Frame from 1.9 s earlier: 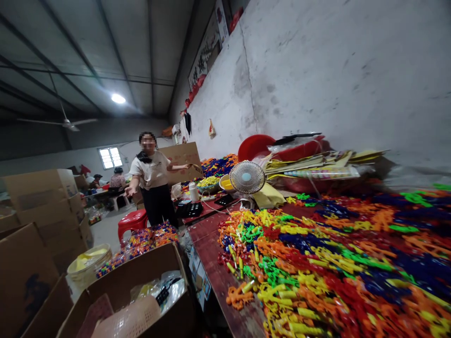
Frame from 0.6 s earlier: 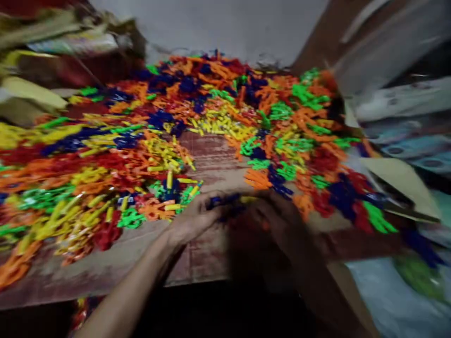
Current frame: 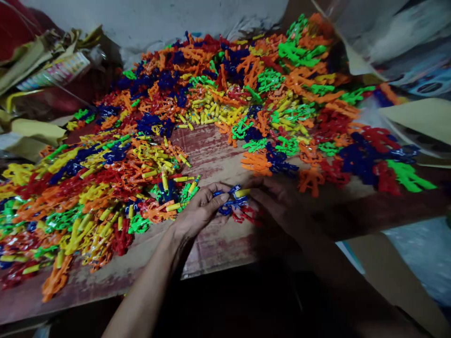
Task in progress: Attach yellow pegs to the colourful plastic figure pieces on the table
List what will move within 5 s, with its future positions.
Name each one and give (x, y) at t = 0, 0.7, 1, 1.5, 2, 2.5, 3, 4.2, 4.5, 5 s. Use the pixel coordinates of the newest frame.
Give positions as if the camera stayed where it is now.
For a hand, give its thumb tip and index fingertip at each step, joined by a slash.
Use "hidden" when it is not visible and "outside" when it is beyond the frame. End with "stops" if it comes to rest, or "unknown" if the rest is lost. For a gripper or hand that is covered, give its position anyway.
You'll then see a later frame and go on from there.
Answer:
blue plastic figure: (231, 201) (231, 206) (234, 206) (230, 208) (134, 168) (130, 207) stops
yellow peg: (242, 192) (242, 197) (250, 196) (238, 202) (155, 167) (169, 183) (169, 183) (169, 183) (169, 183) hidden
red plastic figure: (245, 215) (245, 215) (245, 215) (245, 215) (245, 215) (253, 213) (253, 213) (207, 183) (200, 168) (196, 163)
orange plastic figure: (311, 178) (311, 178) (311, 178) (311, 178) (281, 199) (277, 207) (280, 203) stops
left hand: (232, 195)/(235, 197) (236, 209)/(232, 209) (242, 207)/(237, 207) (240, 204)/(236, 206) (148, 169)/(143, 163) (252, 210)/(247, 198) (246, 214)/(249, 200) (217, 169)/(218, 180) (199, 160)/(205, 166) (201, 159)/(210, 161)
right hand: (248, 190)/(245, 191) (246, 200)/(243, 201) (253, 198)/(250, 199) (246, 198)/(250, 208) (272, 176)/(267, 180) (273, 182)/(267, 187) (282, 142)/(271, 146) (215, 145)/(203, 138) (222, 159)/(215, 158) (228, 155)/(216, 159)

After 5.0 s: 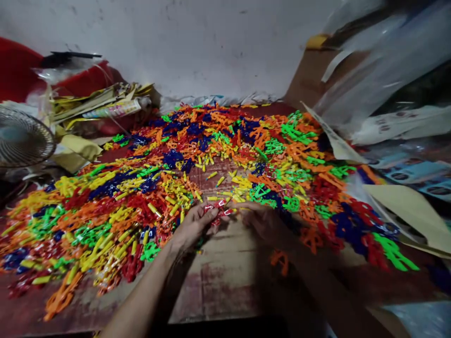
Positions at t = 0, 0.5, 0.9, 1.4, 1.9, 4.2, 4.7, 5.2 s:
red plastic figure: (220, 210) (220, 218) (222, 220) (226, 226) (228, 230) hidden hidden hidden
yellow peg: hidden (239, 215) (236, 219) (238, 224) (239, 230) hidden hidden hidden
left hand: (224, 209)/(227, 207) (227, 220)/(231, 217) (227, 222)/(231, 224) (230, 225)/(230, 232) (238, 231)/(233, 235) (202, 143)/(195, 145) (227, 158)/(218, 156) (230, 157)/(228, 150)
right hand: (243, 206)/(231, 205) (241, 214)/(238, 216) (240, 222)/(236, 217) (244, 229)/(241, 227) (244, 228)/(245, 226) unknown

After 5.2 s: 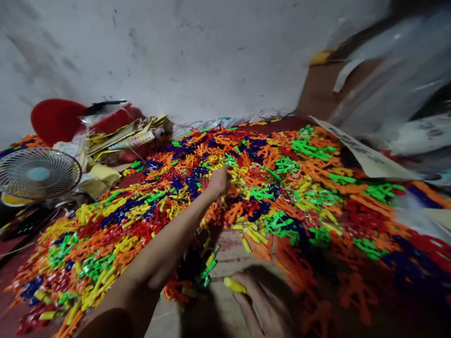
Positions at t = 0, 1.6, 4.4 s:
yellow peg: (235, 285) (295, 271) hidden
left hand: (236, 181)/(234, 173) (230, 193)/(230, 193) (255, 263)/(263, 271)
right hand: (244, 288)/(229, 281) (280, 267)/(273, 246) unknown

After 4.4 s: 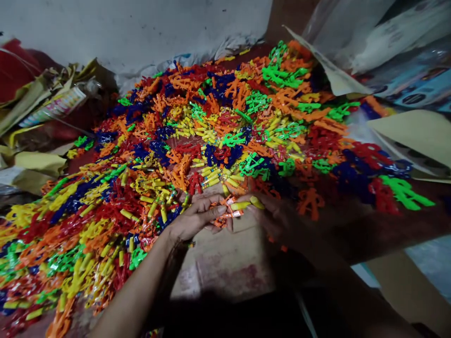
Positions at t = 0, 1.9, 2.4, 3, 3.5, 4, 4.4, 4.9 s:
red plastic figure: hidden hidden (215, 173) (224, 192) (220, 195) hidden hidden hidden
yellow peg: hidden hidden (233, 182) (234, 195) (232, 202) hidden hidden hidden
blue plastic figure: hidden hidden hidden hidden hidden hidden (228, 154) (217, 167)
yellow peg: hidden hidden (251, 185) (252, 211) (242, 218) (252, 208) (232, 190) (233, 183)
left hand: (228, 209)/(237, 212) (223, 157)/(229, 153) (207, 162)/(209, 160) (215, 182)/(220, 178) (230, 182)/(225, 190) (180, 186)/(179, 176) (235, 153)/(224, 156) (217, 163)/(215, 160)

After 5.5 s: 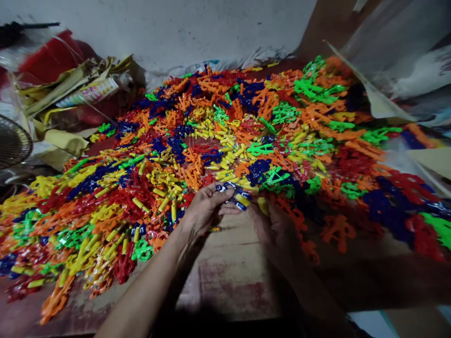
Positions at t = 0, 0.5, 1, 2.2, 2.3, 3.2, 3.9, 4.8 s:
blue plastic figure: (231, 193) (231, 202) (238, 207) (235, 208) (235, 210) (176, 183) hidden hidden
yellow peg: (242, 199) (246, 212) hidden (249, 216) (248, 218) hidden hidden hidden
yellow peg: (263, 206) (265, 224) hidden (266, 222) (264, 223) (281, 226) (257, 201) (246, 199)
left hand: (239, 190)/(235, 189) (237, 199)/(236, 192) (244, 203)/(240, 195) (241, 207)/(237, 196) (241, 207)/(237, 203) (178, 181)/(174, 175) (245, 187)/(248, 194) (236, 207)/(237, 204)
right hand: (251, 204)/(242, 202) (252, 214)/(247, 215) unknown

